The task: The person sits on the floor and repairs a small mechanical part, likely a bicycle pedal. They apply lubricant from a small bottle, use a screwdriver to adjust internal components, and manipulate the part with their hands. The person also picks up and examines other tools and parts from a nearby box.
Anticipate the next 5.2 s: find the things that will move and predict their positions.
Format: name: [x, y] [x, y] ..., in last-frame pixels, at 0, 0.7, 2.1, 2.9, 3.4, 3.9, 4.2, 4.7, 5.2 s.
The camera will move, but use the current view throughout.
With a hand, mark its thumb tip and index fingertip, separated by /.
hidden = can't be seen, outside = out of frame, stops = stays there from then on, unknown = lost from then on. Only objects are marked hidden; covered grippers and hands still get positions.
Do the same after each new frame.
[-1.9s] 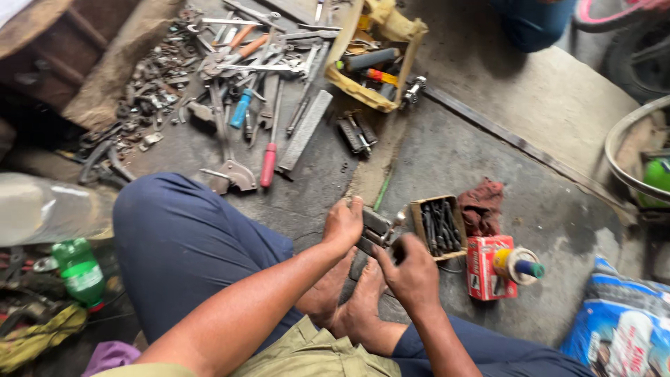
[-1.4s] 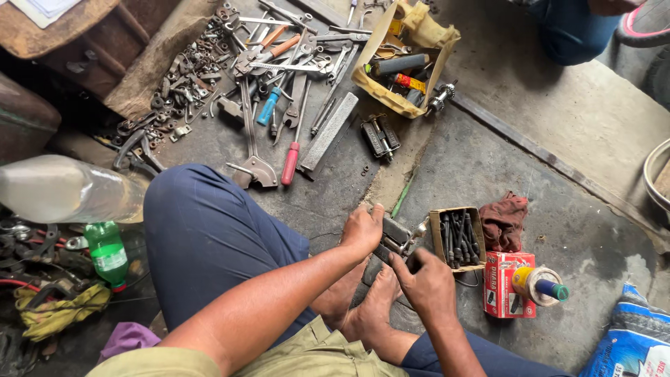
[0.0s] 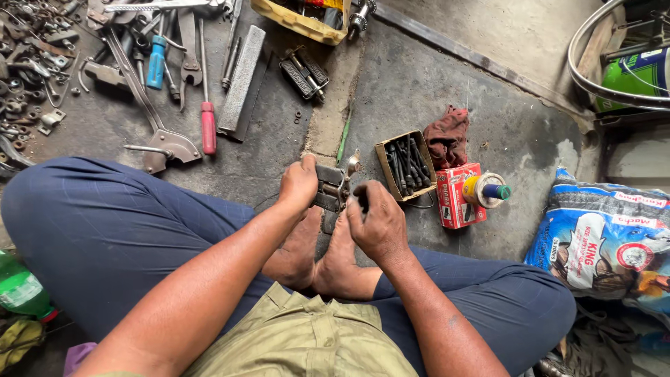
black bicycle pedal with metal end plate: [329, 187] [331, 191] [353, 182] [349, 184] [346, 185] [272, 151] [259, 150] [280, 156] [308, 165]
small metal nut: [296, 120] [296, 120] [296, 120] [296, 120] [296, 120] [296, 120] [303, 123] [318, 128] [332, 161]
left hand: [309, 155]/[311, 173] [311, 155]/[311, 172] [324, 163]/[332, 173] [321, 163]/[331, 174] [315, 161]/[326, 170] [250, 131]/[266, 138] [240, 129]/[256, 136] [262, 135]/[281, 139] [290, 136]/[308, 149]
right hand: [352, 201]/[360, 195] [344, 199]/[354, 196] [372, 194]/[382, 183] [367, 195]/[376, 183] [363, 195]/[374, 182] [307, 130]/[303, 120] [295, 115]/[288, 116] [322, 127]/[317, 118] [337, 165]/[338, 151]

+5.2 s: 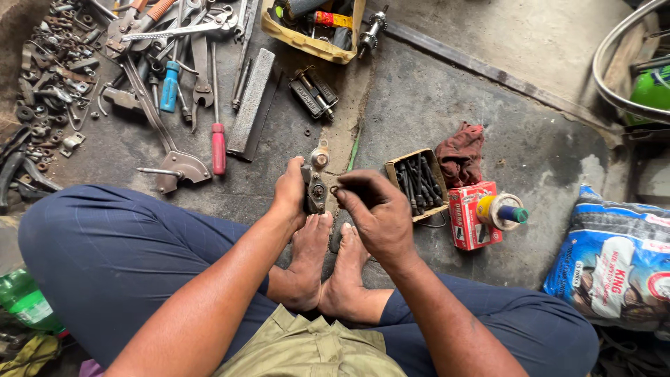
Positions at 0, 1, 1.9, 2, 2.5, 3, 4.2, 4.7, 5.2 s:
black bicycle pedal with metal end plate: [315, 185] [326, 196] [325, 195] [325, 195] [325, 196] [325, 195] [326, 192] stops
left hand: [298, 157]/[316, 169] [314, 168]/[326, 188] [311, 164]/[324, 190] [311, 163]/[325, 189] [312, 164]/[325, 188] [310, 161]/[317, 183] [307, 157]/[310, 177] [308, 156]/[308, 175] [302, 155]/[306, 173]
right hand: [340, 193]/[341, 179] [330, 203]/[321, 196] [330, 201]/[339, 195] [331, 203]/[337, 195] [339, 199]/[340, 193] [334, 204]/[337, 194] [336, 205]/[342, 194] [338, 207]/[347, 190] [342, 201]/[352, 186]

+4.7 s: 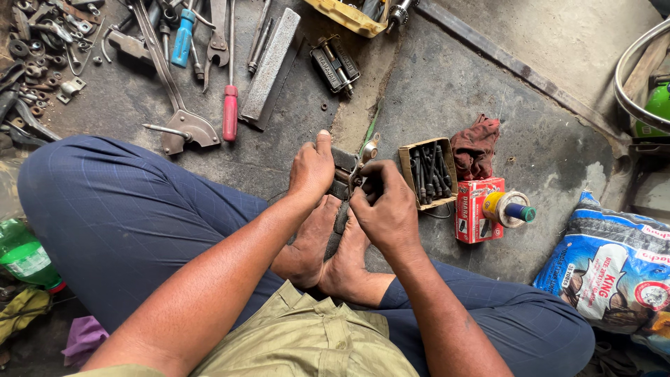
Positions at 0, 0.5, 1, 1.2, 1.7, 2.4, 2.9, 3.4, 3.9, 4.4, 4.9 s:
right hand: [355, 189]/[367, 173] [360, 183]/[371, 168] [363, 184]/[370, 177] [363, 184]/[369, 174] [362, 183]/[369, 176] [361, 183]/[369, 177] [372, 173]/[372, 183] [360, 181]/[369, 184] [363, 185]/[370, 176] [365, 186]/[374, 176] [367, 186]/[375, 185]

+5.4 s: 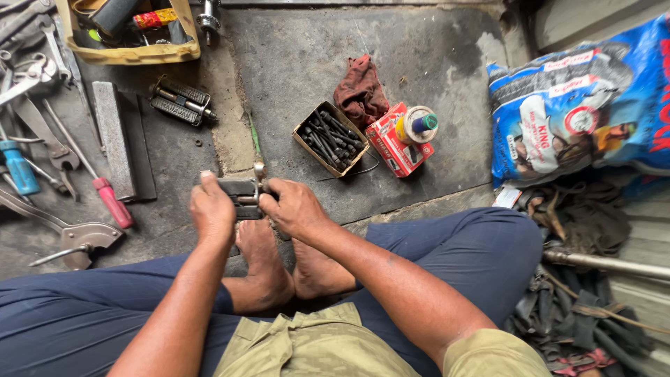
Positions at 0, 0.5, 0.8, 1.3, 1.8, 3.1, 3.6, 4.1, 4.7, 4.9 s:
black bicycle pedal with metal end plate: [240, 198] [245, 190] [246, 189] [243, 175] stops
pair of black pedal spindles: hidden hidden hidden hidden hidden hidden hidden [335, 128] [297, 169] [269, 169]
left hand: [205, 173]/[213, 188] [216, 168]/[208, 190] [226, 166]/[209, 183] [235, 159]/[207, 164] [240, 167]/[209, 169] [240, 156]/[212, 153] [243, 154]/[214, 151] [276, 142]/[268, 136] [298, 153]/[290, 146] [266, 151]/[266, 155]
right hand: [264, 197]/[274, 199] [316, 176]/[316, 171] [311, 151]/[318, 146] [322, 151]/[323, 152] [329, 140]/[331, 137] [351, 137]/[354, 132] [350, 141]/[354, 129] [333, 136]/[340, 126] [344, 128]/[343, 121] [354, 129]/[354, 125]

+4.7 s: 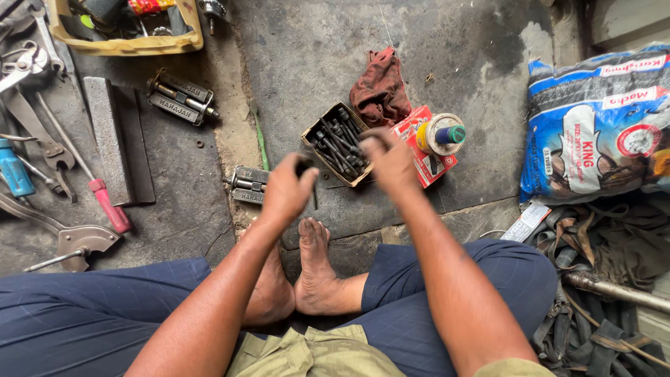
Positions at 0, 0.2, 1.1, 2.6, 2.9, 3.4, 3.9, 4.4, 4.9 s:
pair of black pedal spindles: [312, 186] [283, 181] [307, 179] [280, 177] stops
left hand: [313, 170]/[306, 160] [280, 162]/[281, 164] [302, 172]/[314, 159] [289, 165]/[287, 167] stops
right hand: [366, 144]/[365, 136] [377, 141]/[378, 135] [322, 204]/[325, 208] [359, 141]/[365, 127] [356, 141]/[369, 128] [345, 159]/[349, 147] [371, 128]/[369, 124] [385, 127]/[383, 119] [368, 138]/[375, 129]

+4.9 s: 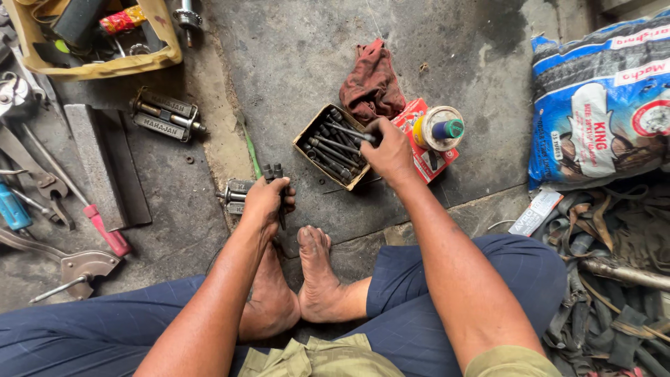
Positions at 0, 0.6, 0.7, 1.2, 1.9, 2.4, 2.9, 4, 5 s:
black bicycle pedal with metal end plate: [244, 197] [244, 197] [244, 197] [244, 197] [244, 197] [244, 197] [258, 197] [262, 272] [267, 274]
pair of black pedal spindles: [277, 190] [292, 188] [294, 187] [297, 187] [307, 184] hidden hidden hidden hidden
single black pedal spindle: [354, 133] [334, 175] [332, 181] [325, 174] [356, 170] [356, 175] hidden hidden hidden
left hand: [285, 179]/[285, 181] [302, 174]/[302, 175] [304, 173]/[305, 175] [310, 179]/[311, 174] [309, 174]/[312, 165] [297, 176]/[297, 164] [253, 193]/[221, 179] [225, 225]/[248, 235] [229, 228]/[246, 237]
right hand: [364, 143]/[371, 134] [339, 158]/[333, 140] [336, 164]/[332, 144] [325, 180]/[324, 162] [361, 152]/[353, 137] [360, 162]/[353, 143] [321, 200]/[315, 186] [302, 280]/[304, 261] [304, 282]/[312, 271]

